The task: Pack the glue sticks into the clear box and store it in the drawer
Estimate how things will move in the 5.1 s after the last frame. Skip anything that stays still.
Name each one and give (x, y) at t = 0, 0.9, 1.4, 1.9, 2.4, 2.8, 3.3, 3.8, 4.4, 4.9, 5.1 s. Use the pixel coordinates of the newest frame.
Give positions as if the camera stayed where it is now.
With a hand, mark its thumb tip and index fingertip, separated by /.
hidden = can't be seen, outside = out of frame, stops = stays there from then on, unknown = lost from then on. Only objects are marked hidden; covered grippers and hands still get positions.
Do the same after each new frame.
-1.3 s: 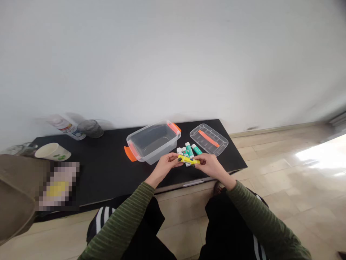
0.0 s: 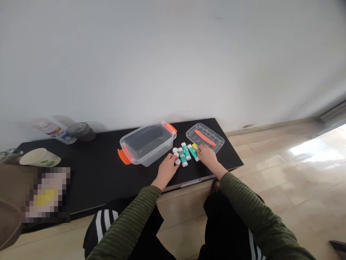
green and white glue stick: (193, 152) (184, 158) (185, 159) (185, 159) (184, 157) (191, 152) stops
green and white glue stick: (186, 151) (186, 151) (186, 151) (186, 151) (186, 151) (186, 151) (186, 151) (180, 150) (177, 160) (184, 160) (186, 159)
white glue stick cap: (177, 162) (171, 151) (174, 152) (174, 154) (179, 149) (189, 147) stops
white glue stick cap: (176, 155) hidden hidden hidden hidden (175, 155) (175, 159) (174, 161) (169, 153) (176, 154) (177, 154)
left hand: (178, 165)/(179, 161) (170, 152)/(173, 149) (173, 153)/(174, 149) (174, 154)/(175, 150) (177, 154)/(177, 149) (174, 159)/(176, 154) (176, 162)/(175, 158) (175, 163)/(174, 161) (170, 152)/(171, 151) (176, 153)/(177, 151) (176, 153)/(177, 150)
right hand: (198, 152)/(199, 151) (186, 163)/(186, 158) (187, 163)/(186, 157) (187, 163)/(185, 157) (187, 163)/(189, 160) (193, 157)/(197, 155) (188, 154)/(190, 153) (184, 154)/(187, 154) (185, 163)/(186, 159) (188, 163)/(188, 157) (188, 163)/(187, 157)

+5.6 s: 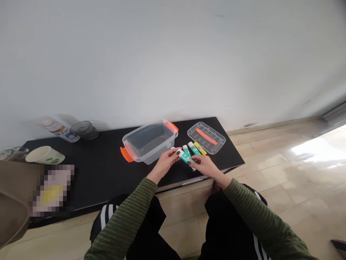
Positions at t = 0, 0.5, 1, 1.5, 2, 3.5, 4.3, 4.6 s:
green and white glue stick: (187, 159) (192, 149) (188, 150) (188, 155) stops
green and white glue stick: (187, 151) (187, 151) (187, 151) (178, 157) (179, 160) (177, 159) (145, 176) (145, 179)
white glue stick cap: (180, 152) (189, 144) (186, 147) (184, 148) (184, 148) (184, 148) hidden hidden
white glue stick cap: hidden hidden hidden (173, 155) (172, 153) (171, 151) (140, 172) (141, 175)
clear box with orange latches: (150, 142) (150, 142) (150, 142) (150, 142) (150, 142) (152, 142) (158, 162) (159, 162)
left hand: (181, 152)/(183, 149) (175, 153)/(178, 146) (173, 157)/(175, 152) (171, 156)/(172, 153) (171, 151)/(170, 152) (134, 144)/(126, 134) (132, 170)/(133, 163) (132, 169)/(135, 161)
right hand: (190, 163)/(189, 163) (194, 153)/(198, 152) (189, 156)/(192, 152) (180, 163)/(183, 158) (183, 165)/(184, 160) (178, 160)/(180, 162) (150, 179)/(154, 173) (152, 183)/(151, 178)

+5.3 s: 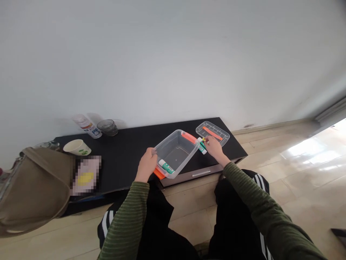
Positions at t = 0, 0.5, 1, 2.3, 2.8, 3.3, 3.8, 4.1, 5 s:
yellow glue stick: (205, 140) (205, 140) (205, 140) (205, 140) (205, 140) (205, 140) (205, 140) (205, 140) (197, 137)
green and white glue stick: (204, 144) (204, 144) (204, 144) (204, 144) (201, 145) (186, 139) (174, 158) (174, 158) (184, 154)
green and white glue stick: (202, 148) (199, 147) (174, 145) (180, 155) stops
white glue stick cap: (200, 140) (200, 140) (200, 140) (200, 140) (198, 141) (180, 133) (170, 155) (169, 154) (180, 149)
white glue stick cap: hidden hidden (167, 140) (165, 156) stops
left hand: (154, 156)/(156, 151) (154, 155)/(157, 150) (153, 155)/(156, 151) (154, 154)/(156, 150) (154, 153)/(157, 150) (154, 152)/(152, 147) (155, 152)/(154, 148) (155, 152)/(154, 148) (161, 147)/(162, 144)
right hand: (205, 142)/(204, 140) (198, 150)/(201, 149) (179, 151)/(183, 149) (205, 141)/(205, 139) (202, 150)/(205, 149) (190, 145)/(190, 142) (178, 162)/(178, 158) (179, 160)/(177, 158) (206, 147)/(209, 147)

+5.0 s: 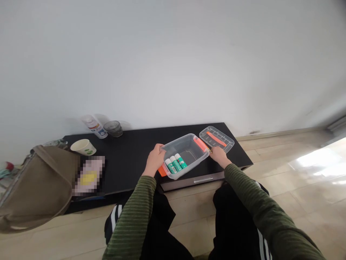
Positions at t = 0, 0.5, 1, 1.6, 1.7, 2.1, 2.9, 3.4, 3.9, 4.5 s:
yellow glue stick: (200, 144) (193, 140) (191, 155) (211, 145) stops
clear box with orange latches: (183, 156) (187, 154) (188, 154) (188, 154) (189, 154) (188, 154) (192, 154) stops
clear lid with orange handle: (217, 139) (217, 139) (217, 139) (215, 138) (217, 139) (217, 135) (197, 144) (191, 150) stops
left hand: (163, 151)/(165, 147) (170, 146)/(171, 144) (171, 146)/(173, 143) (171, 145)/(173, 143) (171, 145)/(172, 143) (167, 146)/(166, 145) (170, 143)/(173, 147) (174, 149)/(175, 146) (177, 150)/(171, 145) (177, 151)/(176, 149)
right hand: (209, 153)/(213, 152) (199, 146)/(200, 147) (194, 161)/(194, 157) (221, 140)/(219, 140) (224, 148)/(222, 148) (222, 148)/(222, 146) (215, 130)/(215, 133) (207, 134)/(206, 139) (208, 136)/(208, 144) (209, 148)/(208, 146)

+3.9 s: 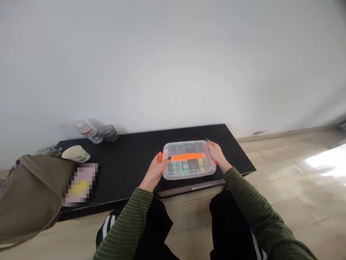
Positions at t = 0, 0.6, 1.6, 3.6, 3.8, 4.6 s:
clear box with orange latches: (188, 162) (188, 163) (187, 163) (190, 203) (187, 204) (181, 192)
clear lid with orange handle: (188, 157) (188, 157) (188, 157) (190, 199) (187, 202) (181, 190)
cabinet drawer with metal handle: (202, 187) (202, 187) (202, 187) (215, 232) (214, 231) (207, 198)
left hand: (171, 157)/(166, 151) (172, 159)/(171, 155) (170, 157)/(168, 153) (174, 204)/(173, 207) (170, 206)/(170, 207) (174, 209)/(176, 208)
right hand: (206, 140)/(206, 149) (207, 154)/(206, 152) (213, 154)/(214, 149) (207, 235)/(211, 233) (207, 231)/(210, 231) (199, 198)/(204, 198)

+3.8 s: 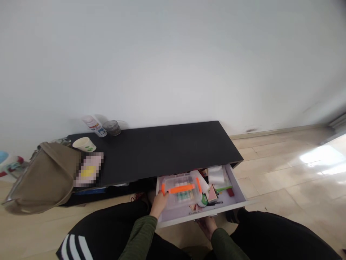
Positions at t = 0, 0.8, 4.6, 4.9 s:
clear box with orange latches: (181, 191) (175, 178) (180, 195) (190, 192)
clear lid with orange handle: (181, 188) (175, 176) (180, 192) (189, 188)
cabinet drawer with metal handle: (204, 213) (199, 184) (201, 212) (202, 212)
left hand: (166, 191)/(166, 193) (168, 191)/(171, 191) outside (192, 229)/(190, 231)
right hand: (198, 213)/(201, 213) (192, 186)/(197, 187) (194, 193)/(196, 192) (205, 189)/(204, 184)

